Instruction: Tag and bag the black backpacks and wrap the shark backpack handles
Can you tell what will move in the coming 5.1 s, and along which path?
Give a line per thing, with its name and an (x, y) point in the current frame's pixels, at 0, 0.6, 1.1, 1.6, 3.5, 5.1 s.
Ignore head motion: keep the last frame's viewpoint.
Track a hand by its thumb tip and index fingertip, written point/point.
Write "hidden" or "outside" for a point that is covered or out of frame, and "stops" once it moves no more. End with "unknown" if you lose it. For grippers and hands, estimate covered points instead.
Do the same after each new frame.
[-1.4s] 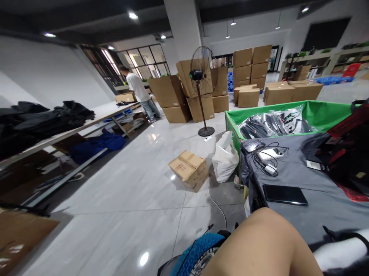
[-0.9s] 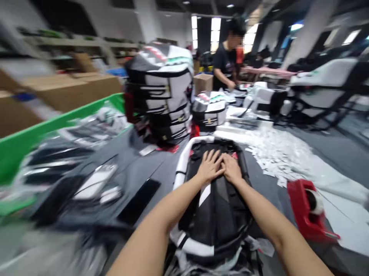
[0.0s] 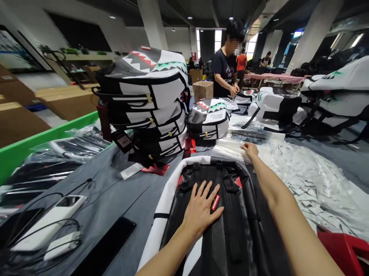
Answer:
black and white backpack: (205, 226) (209, 237) outside outside (209, 252) hidden
clear plastic bag: (232, 149) (239, 141) (214, 177) (219, 211) (215, 166) hidden
left hand: (224, 207)/(221, 185) (226, 206)/(222, 185) (194, 194)/(210, 194) (190, 240)/(180, 251) unknown
right hand: (242, 147)/(243, 149) (254, 129)/(254, 138) (210, 209)/(214, 206) (243, 206)/(245, 217) (244, 184)/(244, 192) unknown

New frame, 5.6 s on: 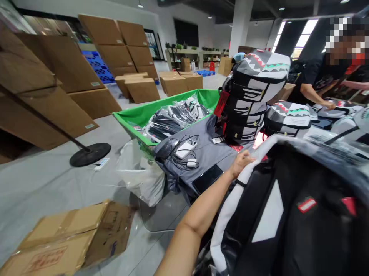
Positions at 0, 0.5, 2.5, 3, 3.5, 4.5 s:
black and white backpack: (294, 222) (274, 222) hidden hidden (288, 199) (300, 192)
clear plastic bag: (311, 153) (289, 165) hidden hidden (280, 198) (280, 197)

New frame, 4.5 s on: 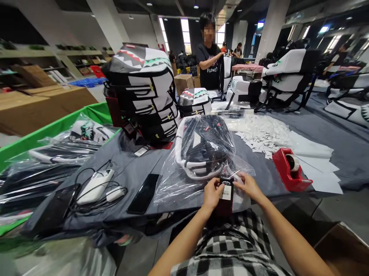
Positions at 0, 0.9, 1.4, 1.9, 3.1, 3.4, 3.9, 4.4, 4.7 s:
clear plastic bag: (205, 157) (205, 157) (205, 157) (203, 152) (214, 154) (212, 155) (204, 163) (210, 163) (207, 167)
dark red hang tag with white label: (226, 196) (234, 199) (240, 202) (228, 207) hidden hidden hidden hidden hidden
left hand: (226, 183)/(222, 181) (232, 185)/(227, 190) (245, 196)/(253, 198) (235, 201)/(241, 205) (236, 156)/(237, 152) (243, 143)/(243, 140) (215, 198)/(221, 196) (157, 205)/(154, 210) (158, 208)/(147, 220)
right hand: (233, 181)/(234, 177) (238, 191)/(234, 194) (242, 209)/(241, 206) (241, 175)/(233, 165) (265, 147)/(264, 152) (257, 173)/(256, 177) (252, 187)/(254, 189) (259, 185)/(265, 189) (265, 189)/(272, 197)

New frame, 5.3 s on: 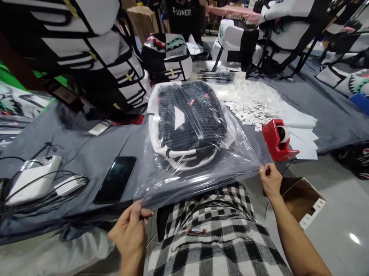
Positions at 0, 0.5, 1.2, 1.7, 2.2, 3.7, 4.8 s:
clear plastic bag: (195, 144) (193, 144) (196, 137) (192, 142) (196, 144) (198, 133) (202, 134)
left hand: (142, 200)/(145, 200) (143, 214)/(150, 207) (148, 190)/(154, 200) (146, 191)/(137, 187) (144, 198)/(139, 187) (196, 155)/(193, 160) (202, 157)/(196, 165)
right hand: (260, 168)/(262, 172) (264, 176)/(267, 178) (244, 159)/(249, 166) (248, 154)/(253, 158) (257, 165)/(256, 159) (253, 142)/(249, 144) (261, 144)/(258, 146)

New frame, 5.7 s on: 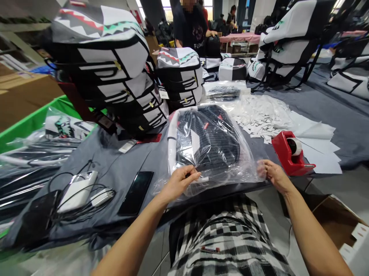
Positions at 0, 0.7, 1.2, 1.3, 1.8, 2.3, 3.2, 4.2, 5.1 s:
strip of clear tape: hidden hidden hidden (310, 165) (303, 159) (302, 178) (227, 153) hidden hidden
left hand: (201, 173)/(193, 182) (203, 175)/(192, 181) (204, 173)/(194, 180) (204, 173)/(193, 181) (206, 176)/(193, 182) (206, 175)/(192, 181) (202, 173)/(195, 179) (155, 200)/(153, 185) (189, 185)/(184, 174)
right hand: (262, 166)/(259, 166) (265, 162)/(265, 166) (293, 161)/(294, 165) (310, 162)/(312, 166) (302, 156)/(304, 163) (301, 169)/(306, 182) (221, 163)/(228, 152) (218, 180)/(225, 167) (217, 180)/(225, 169)

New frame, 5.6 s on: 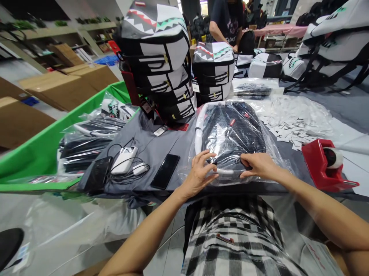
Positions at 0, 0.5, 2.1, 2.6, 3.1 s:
clear plastic bag: (234, 143) (234, 143) (234, 145) (232, 145) (225, 143)
strip of clear tape: hidden hidden (343, 175) (323, 185) (324, 209)
left hand: (216, 173)/(216, 170) (211, 169)/(208, 170) (210, 164)/(204, 166) stops
right hand: (239, 176)/(248, 167) (239, 177)/(249, 167) (347, 176)/(355, 180) (328, 175)/(337, 192) (326, 198)/(341, 215)

